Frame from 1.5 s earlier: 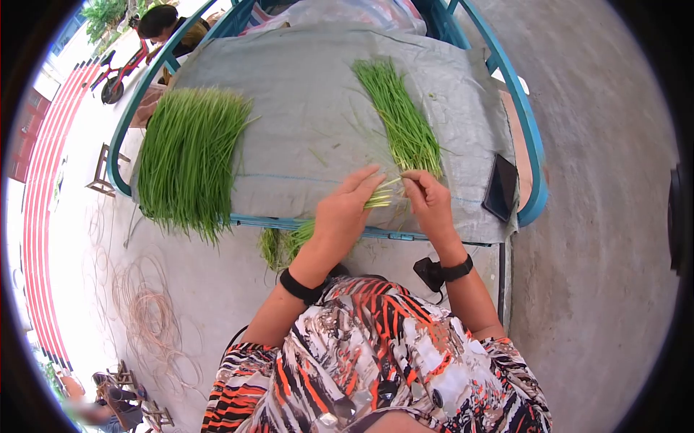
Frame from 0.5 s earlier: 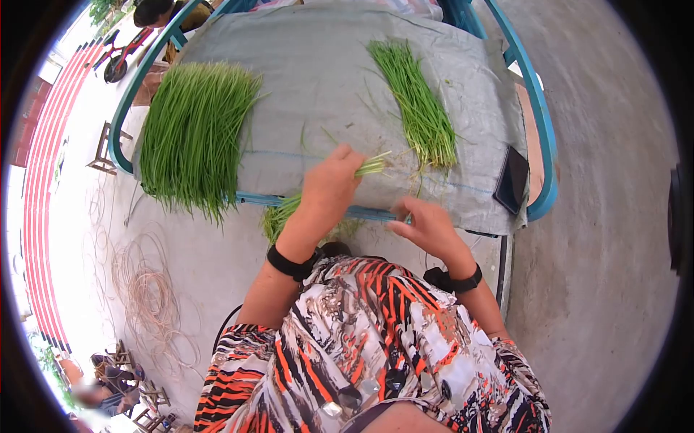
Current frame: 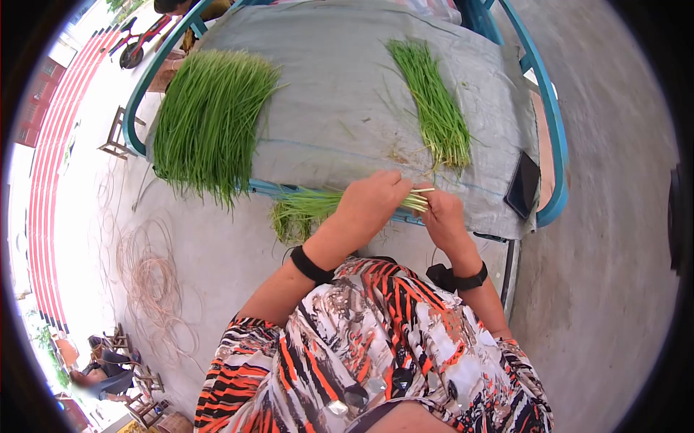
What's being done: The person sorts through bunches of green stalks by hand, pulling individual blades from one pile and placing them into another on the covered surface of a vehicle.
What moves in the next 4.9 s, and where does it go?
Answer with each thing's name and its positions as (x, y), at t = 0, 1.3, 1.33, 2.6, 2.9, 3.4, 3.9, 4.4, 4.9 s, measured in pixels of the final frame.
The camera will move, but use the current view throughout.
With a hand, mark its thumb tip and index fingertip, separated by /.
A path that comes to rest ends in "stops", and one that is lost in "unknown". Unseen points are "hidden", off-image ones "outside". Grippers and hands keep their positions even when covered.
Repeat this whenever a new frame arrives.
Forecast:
small bunch of green stalks: (338, 201) (313, 164) (313, 165) (340, 185) (326, 184) (316, 186) (322, 181) (327, 183) (328, 186)
loose pile of green stalks: (432, 103) (432, 103) (432, 103) (446, 100) (419, 107) (417, 119) stops
left hand: (395, 198)/(407, 187) (272, 125)/(284, 123) (273, 124)/(286, 122) (333, 132)/(343, 141) (315, 132)/(326, 141) (304, 131)/(314, 139) (314, 129)/(323, 137) (321, 127)/(330, 135) (327, 130)/(332, 138)
right hand: (419, 198)/(414, 193) (425, 194)/(419, 198) (424, 197)/(417, 201) (468, 157)/(479, 139) (436, 180)/(444, 148) (466, 176)/(471, 169) (432, 165)/(437, 162) (459, 157)/(459, 154) (468, 171)/(477, 152)

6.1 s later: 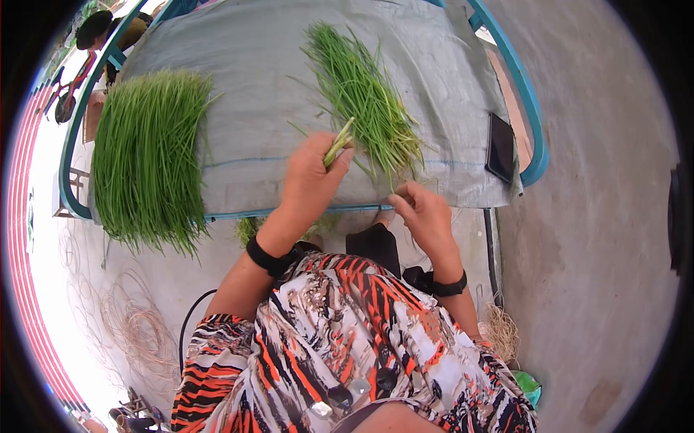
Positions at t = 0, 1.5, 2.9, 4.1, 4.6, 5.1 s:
small bunch of green stalks: (309, 184) (295, 185) (321, 185) (256, 163) (256, 166) (268, 172)
single green stalk: hidden (410, 138) (344, 189) (299, 154) (281, 147) hidden
left hand: (348, 155)/(345, 148) (335, 163)/(339, 168) (362, 151)/(367, 174) (215, 108)/(226, 107) (214, 111)/(227, 108) (238, 118)/(249, 118)
right hand: (395, 201)/(402, 200) (491, 121)/(478, 115) (399, 113)/(387, 121) (383, 208)/(378, 220) (376, 226)/(368, 230) (397, 184)/(398, 175)

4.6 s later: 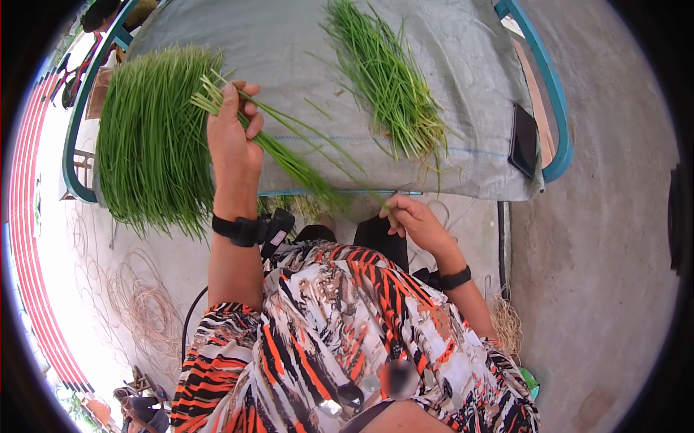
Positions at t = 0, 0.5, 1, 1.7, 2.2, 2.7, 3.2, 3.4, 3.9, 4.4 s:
small bunch of green stalks: (271, 146) (284, 152) (308, 162) (327, 158) (333, 157) (349, 161) (350, 162) (343, 162) (330, 156) (348, 171)
single green stalk: hidden hidden hidden hidden hidden hidden (400, 150) (399, 152) (378, 139) hidden
left hand: (226, 87)/(240, 84) (251, 95)/(264, 95) (322, 106)/(333, 118) (354, 119)/(360, 131) (364, 125)/(368, 135) (391, 145)/(397, 131) (393, 155)/(392, 146) (391, 157)/(388, 149) (374, 143)/(367, 142) (384, 168)/(385, 157)
right hand: (395, 213)/(387, 217) (421, 172)/(423, 162) (413, 138)/(415, 131) (410, 135)/(414, 132) (423, 132)/(426, 129) (410, 158)/(418, 138) (407, 158)/(410, 145) (407, 157)/(409, 152) (426, 197)/(427, 194) (405, 163)/(408, 162)

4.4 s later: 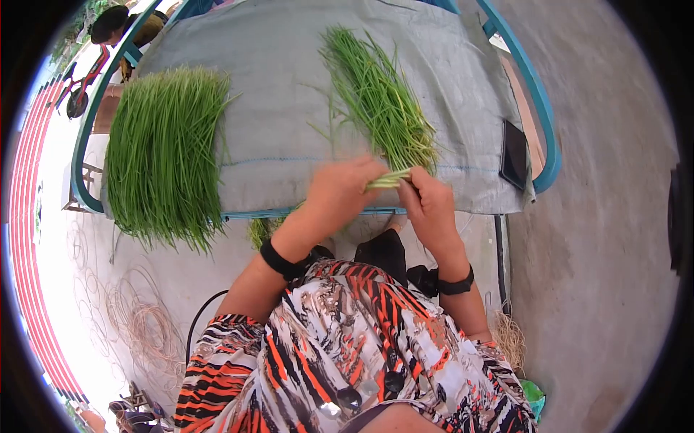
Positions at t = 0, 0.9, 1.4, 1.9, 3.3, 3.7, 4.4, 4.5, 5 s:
small bunch of green stalks: (347, 192) (341, 194) (272, 171) (267, 178) (166, 144) hidden hidden hidden hidden
left hand: (380, 188)/(381, 178) (381, 180)/(386, 169) (234, 124)/(246, 123) (221, 141)/(231, 137) (180, 97)/(151, 94) (276, 126)/(275, 114) (353, 146)/(354, 142) (353, 146)/(353, 142) (342, 147)/(345, 145)
right hand: (399, 184)/(402, 182) (371, 192)/(367, 174) (390, 201)/(382, 207) (387, 212)/(377, 213) (393, 243)/(388, 236) (416, 183)/(420, 178) (417, 173)/(420, 170) (409, 179)/(414, 175) (397, 183)/(403, 181)

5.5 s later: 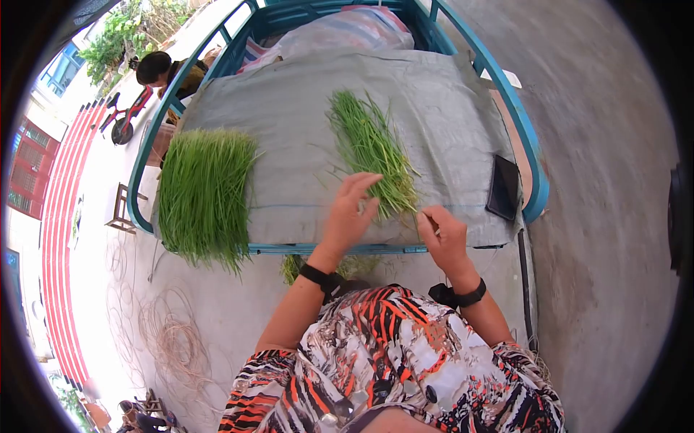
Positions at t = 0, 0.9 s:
left hand: (376, 201)/(378, 185) (387, 221)/(388, 211)
right hand: (423, 217)/(423, 216) (403, 211)/(390, 206)

